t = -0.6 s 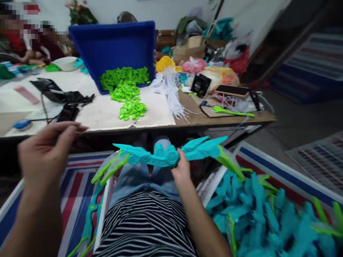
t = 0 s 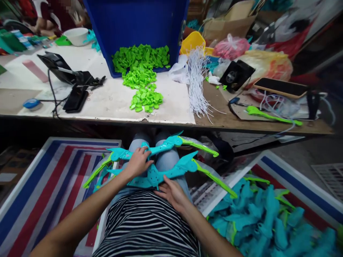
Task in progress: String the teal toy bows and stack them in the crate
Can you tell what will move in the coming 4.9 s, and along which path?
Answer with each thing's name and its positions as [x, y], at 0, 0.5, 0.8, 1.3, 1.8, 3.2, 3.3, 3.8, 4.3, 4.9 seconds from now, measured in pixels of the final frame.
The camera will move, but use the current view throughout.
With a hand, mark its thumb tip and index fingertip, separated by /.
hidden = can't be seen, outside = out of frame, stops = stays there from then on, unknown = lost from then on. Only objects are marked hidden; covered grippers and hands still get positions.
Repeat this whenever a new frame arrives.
teal toy bow with green tips: [146, 150] [144, 151] [144, 151] [144, 151] [144, 149] [156, 149] stops
small green plastic cap: hidden hidden hidden hidden hidden [164, 112] [164, 115] [156, 150] [157, 153] hidden
left hand: [150, 160]/[151, 154] [197, 160]/[191, 162] [203, 168]/[191, 168] [179, 194]/[179, 174] [148, 157]/[145, 146] [156, 147]/[157, 147] [156, 147]/[156, 147] [156, 146]/[157, 148] [159, 149]/[154, 148] [158, 150]/[155, 146]
right hand: [163, 176]/[158, 180] [206, 172]/[204, 163] [218, 177]/[213, 169] [212, 172]/[209, 169] [145, 109]/[145, 109] [164, 114]/[163, 114] [162, 120]/[161, 117] [156, 153]/[153, 151] [156, 154]/[157, 144] [154, 153]/[156, 141]

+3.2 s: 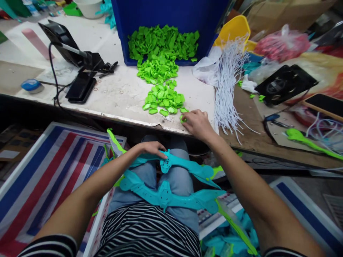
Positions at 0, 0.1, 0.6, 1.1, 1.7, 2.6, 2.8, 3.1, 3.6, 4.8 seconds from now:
small green plastic cap: [183, 119] [183, 123] [166, 162] [166, 164] hidden hidden hidden hidden hidden hidden
small green plastic cap: [184, 111] [184, 111] [184, 111] [184, 111] [184, 111] [185, 110] [191, 122] [190, 121] [161, 160] [161, 160]
left hand: [167, 158]/[166, 156] [167, 159]/[166, 157] [167, 157]/[167, 158] [169, 162]/[163, 157] [167, 162]/[164, 155] [161, 173]/[164, 157] [164, 161]/[163, 147] [165, 158]/[163, 151] [166, 146]/[163, 154] [164, 214]/[165, 179]
right hand: [183, 121]/[181, 120] [180, 129]/[178, 124] [166, 166]/[162, 162] [164, 165]/[167, 153] [162, 162]/[166, 149] [186, 111]/[182, 110] [192, 118]/[186, 119] [188, 123]/[188, 117] [161, 165]/[157, 161] [172, 116]/[171, 119]

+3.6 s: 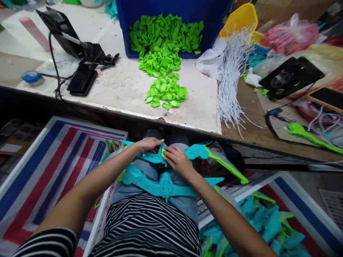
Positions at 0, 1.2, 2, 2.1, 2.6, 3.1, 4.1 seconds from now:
small green plastic cap: hidden [174, 109] [167, 177] [165, 185] [164, 182] [166, 183] hidden
left hand: [169, 140]/[165, 148] [166, 204]/[167, 171] [170, 169]/[163, 176] [171, 168]/[163, 175] [171, 181]/[162, 178] [166, 185]/[167, 174] [170, 183]/[163, 178]
right hand: [163, 158]/[159, 154] [175, 110]/[174, 113] [169, 180]/[167, 173] [164, 191]/[162, 185] [163, 185]/[166, 174] [168, 145]/[164, 143] [198, 121]/[194, 119]

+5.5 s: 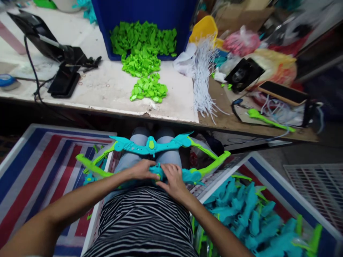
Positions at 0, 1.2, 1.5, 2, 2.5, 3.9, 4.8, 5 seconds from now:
teal toy bow with green tips: [157, 172] [144, 164] [148, 163] [145, 169] stops
white bowstring: hidden hidden [223, 129] [220, 145] [217, 149] [171, 190] [174, 189] [174, 189]
white bowstring: hidden hidden [227, 121] [224, 133] [226, 135] [218, 140] [223, 136] [222, 134]
left hand: [159, 177]/[156, 170] [142, 167]/[149, 156] [153, 168]/[157, 155] [202, 182]/[203, 182] [207, 183]/[210, 182] [123, 184]/[120, 182] [203, 160]/[207, 160] [215, 165]/[216, 165]
right hand: [157, 178]/[158, 164] [215, 113]/[218, 113] [241, 154]/[240, 157] [242, 190]/[237, 190] [241, 189]/[235, 188] [230, 190]/[228, 191] [225, 161]/[221, 161] [221, 160]/[218, 161]

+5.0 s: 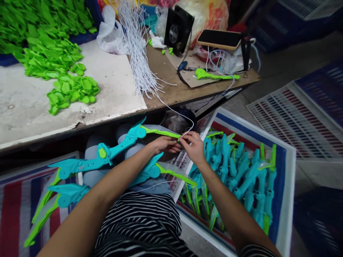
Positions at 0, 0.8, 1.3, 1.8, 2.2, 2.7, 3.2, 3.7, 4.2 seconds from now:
teal toy bow with green tips: [103, 155] [107, 153] [102, 154] [122, 142] [120, 140] [118, 141] [113, 145] [111, 143] [109, 143]
white bowstring: [174, 111] [113, 157] [95, 177] [76, 179] [85, 169] [79, 167] [60, 175] [74, 168] [66, 171]
left hand: [179, 143]/[180, 143] [11, 178]/[15, 183] [41, 195]/[57, 187] [14, 191]/[35, 187] outside/[14, 180] outside/[6, 176] outside/[5, 174] [15, 176]/[14, 175] outside/[0, 174]
right hand: [180, 138]/[180, 139] [177, 139]/[187, 125] [129, 144]/[126, 139] [98, 152]/[92, 148] [96, 152]/[94, 146] [98, 151]/[93, 147] [23, 163]/[13, 162] outside/[11, 156] [1, 182]/[5, 182]

